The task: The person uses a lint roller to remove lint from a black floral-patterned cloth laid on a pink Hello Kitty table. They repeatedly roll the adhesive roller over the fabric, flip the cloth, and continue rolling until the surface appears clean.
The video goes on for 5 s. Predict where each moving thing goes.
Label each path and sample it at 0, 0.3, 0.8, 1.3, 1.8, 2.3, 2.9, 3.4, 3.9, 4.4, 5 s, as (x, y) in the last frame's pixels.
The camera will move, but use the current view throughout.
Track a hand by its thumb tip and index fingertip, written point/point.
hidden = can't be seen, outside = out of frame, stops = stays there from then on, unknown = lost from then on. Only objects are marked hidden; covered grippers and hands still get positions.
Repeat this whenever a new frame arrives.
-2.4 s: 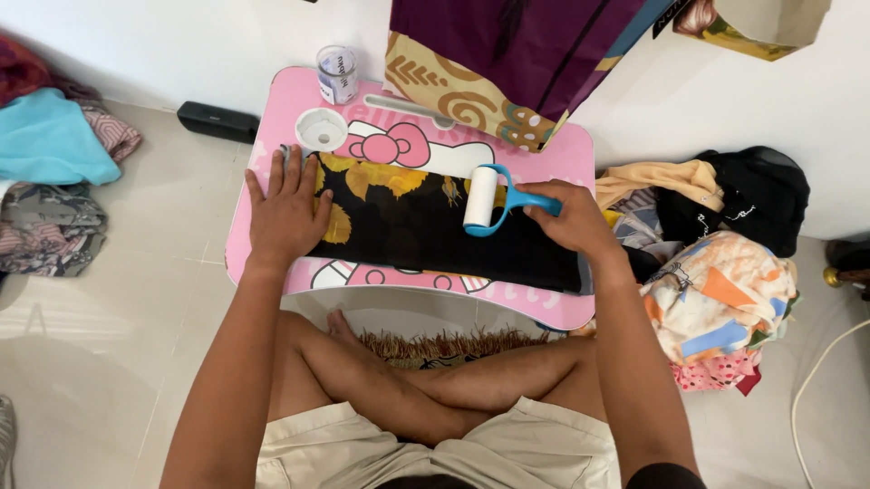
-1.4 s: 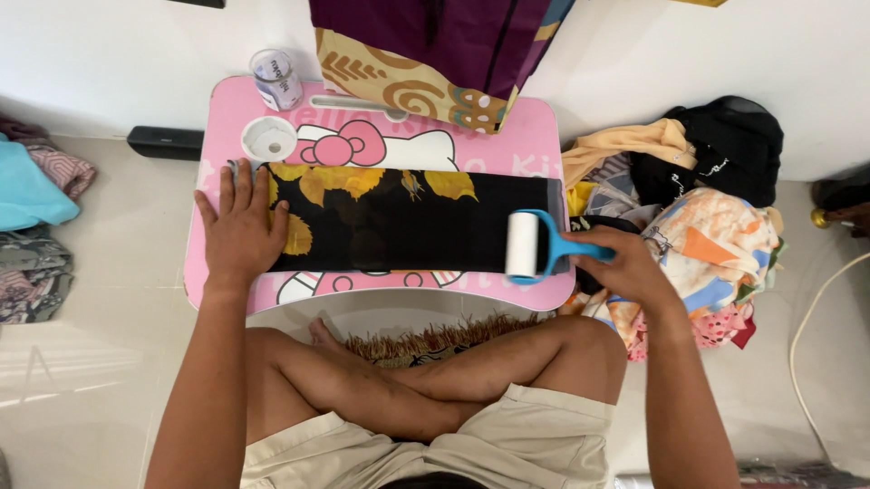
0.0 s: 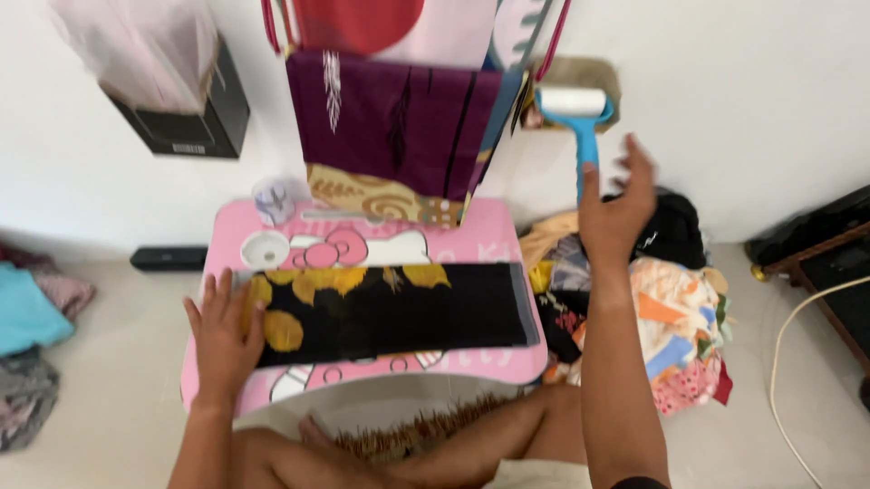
blue lint roller: (582, 125) (582, 125) (582, 125) (582, 125) (582, 125) (582, 125) (582, 125) (582, 125) (582, 125) (582, 125) (570, 106)
black floral cloth: (385, 310) (372, 301) (380, 309) (383, 324) (386, 316) (385, 318) (388, 293) (380, 287) (380, 295) (375, 308) (375, 308)
left hand: (262, 304)/(249, 282) (260, 349)/(248, 334) (256, 379)/(251, 358) (249, 384)/(251, 379) (220, 373)/(230, 360) (209, 269)/(215, 260) (260, 251)/(255, 239) (393, 281)/(381, 259) (394, 288)/(379, 258) (401, 293)/(379, 266) (413, 299)/(382, 264)
right hand: (588, 166)/(632, 136) (515, 301)/(515, 291) (499, 362)/(504, 338) (516, 357)/(511, 354) (536, 335)/(528, 326) (540, 261)/(537, 253) (509, 247)/(509, 235) (398, 275)/(398, 251) (449, 272)/(459, 241) (569, 243)/(570, 227) (569, 135)/(588, 114)

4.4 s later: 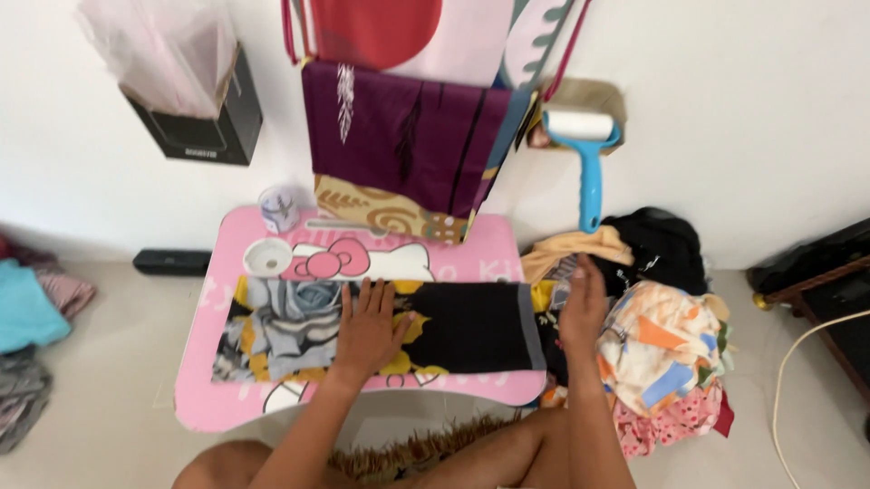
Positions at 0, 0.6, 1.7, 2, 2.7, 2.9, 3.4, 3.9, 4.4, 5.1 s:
blue lint roller: (586, 152) (590, 142) (278, 310) (301, 320) (227, 356) (290, 339) (268, 311) (346, 318) (269, 299) (368, 314)
black floral cloth: (387, 329) (387, 329) (409, 345) (410, 345) (407, 332) (415, 330) (425, 333) (398, 333) (402, 337) (394, 340)
left hand: (415, 315)/(392, 287) (425, 321)/(396, 285) (427, 321)/(401, 310) (425, 339)/(408, 302) (458, 330)/(416, 297) (462, 338)/(420, 299) (449, 343)/(427, 309) (443, 323)/(418, 301) (439, 338)/(419, 310) (338, 322)/(330, 289)
right hand: (583, 273)/(584, 257) (587, 169)/(606, 150) (308, 318)/(288, 302) (335, 331)/(313, 313) (259, 356)/(227, 352) (325, 346)/(298, 333) (300, 314)/(275, 303) (375, 325)/(356, 311) (302, 306)/(276, 293) (398, 315)/(377, 308)

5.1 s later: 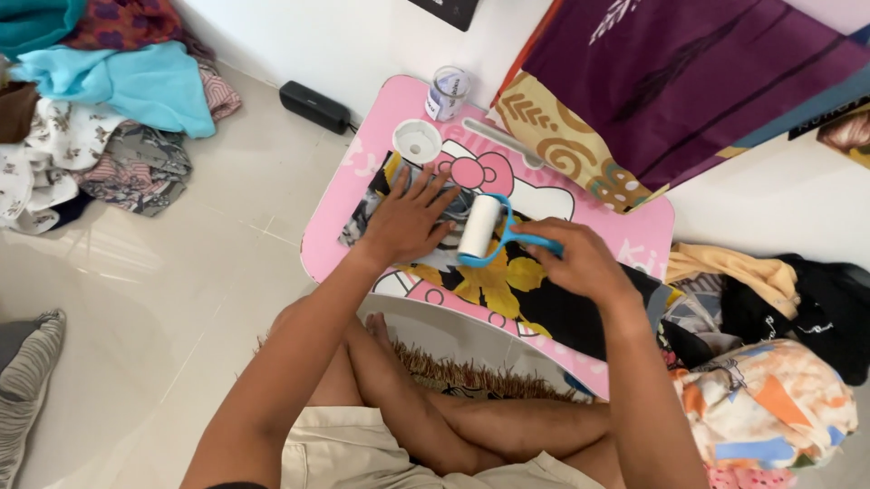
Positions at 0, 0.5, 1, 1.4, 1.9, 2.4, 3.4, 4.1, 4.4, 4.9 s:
blue lint roller: (500, 232) (607, 281) (541, 307) (578, 289) (623, 289) (553, 283) (550, 257) (623, 298) (548, 308) (657, 363)
black floral cloth: (500, 266) (490, 264) (493, 259) (490, 260) (488, 257) (486, 257) (487, 262) stops
right hand: (531, 247)/(513, 231) (636, 306)/(627, 280) (571, 327)/(553, 308) (603, 314)/(596, 293) (643, 304)/(638, 289) (569, 297)/(563, 282) (569, 267)/(560, 254) (641, 317)/(639, 300) (564, 322)/(558, 309) (674, 383)/(672, 362)

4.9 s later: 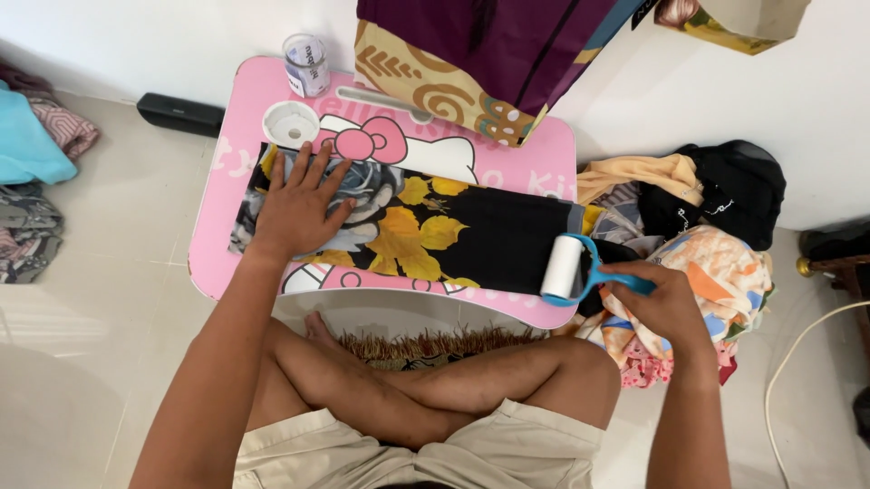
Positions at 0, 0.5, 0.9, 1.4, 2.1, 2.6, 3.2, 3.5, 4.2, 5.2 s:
blue lint roller: (586, 274) (505, 208) (588, 236) (823, 28) (757, 27) stops
black floral cloth: (408, 228) (409, 226) (413, 225) (412, 238) (416, 227) (425, 219) (420, 218) (419, 216) (443, 230) (507, 214)
left hand: (356, 202)/(350, 163) (355, 201)/(348, 162) (353, 202)/(348, 158) (348, 213)/(345, 167) (275, 237)/(212, 197) (261, 246)/(237, 235) (253, 273)/(246, 278) (267, 280)/(264, 284) (335, 217)/(336, 209) (377, 224)/(412, 214)
right hand: (607, 288)/(601, 270) (528, 217)/(520, 202) (607, 249)/(607, 233) (783, 105)/(829, 64) (674, 215)/(706, 206) (463, 207)/(481, 185) (391, 210)/(409, 182) (334, 322)/(340, 233) (396, 336)/(335, 286) (550, 212)/(523, 184)

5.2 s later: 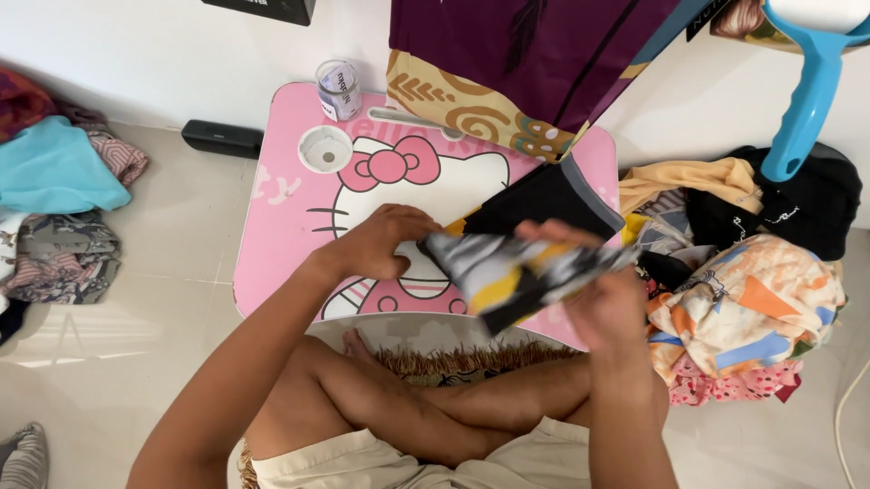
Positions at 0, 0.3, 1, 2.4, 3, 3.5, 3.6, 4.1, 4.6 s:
black floral cloth: (533, 251) (526, 236) (499, 250) (489, 249) (489, 246) (490, 245) (492, 246) (489, 242) (483, 226)
left hand: (400, 260)/(436, 247) (435, 244)/(431, 242) (415, 241)/(408, 238) (414, 237)/(417, 223) (413, 235)/(416, 222) (413, 235)/(418, 220) (414, 235)/(419, 219) (416, 232)/(423, 211) (415, 192)/(415, 171)
right hand: (578, 254)/(550, 223) (583, 208)/(580, 208) (571, 259)/(579, 220) (563, 215)/(563, 212) (550, 211)/(560, 178) (553, 211)/(559, 169) (552, 217)/(559, 167) (555, 217)/(547, 186) (556, 215)/(548, 191)

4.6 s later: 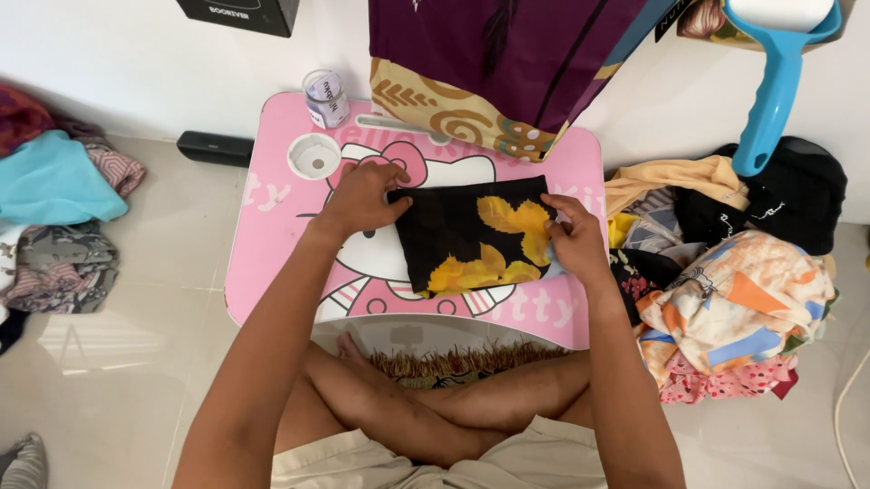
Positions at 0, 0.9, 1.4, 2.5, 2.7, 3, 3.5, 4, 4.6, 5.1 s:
black floral cloth: (476, 236) (477, 234) (474, 232) (476, 236) (474, 234) (472, 237) (476, 231) (462, 219) stops
left hand: (408, 204)/(407, 184) (413, 286)/(422, 258) (412, 290)/(422, 278) (415, 290)/(419, 281) (421, 295)/(419, 289) (421, 255)/(426, 242) (415, 244)/(409, 214) (438, 292)/(428, 290) (432, 275)/(432, 274) (425, 270)/(424, 267)
right hand: (548, 224)/(539, 200) (544, 218)/(543, 196) (540, 217)/(540, 194) (503, 239)/(507, 214) (476, 252)/(492, 212) (461, 278)/(466, 224) (425, 318)/(420, 281) (450, 314)/(445, 302) (427, 297)/(429, 294) (429, 302)/(433, 307)

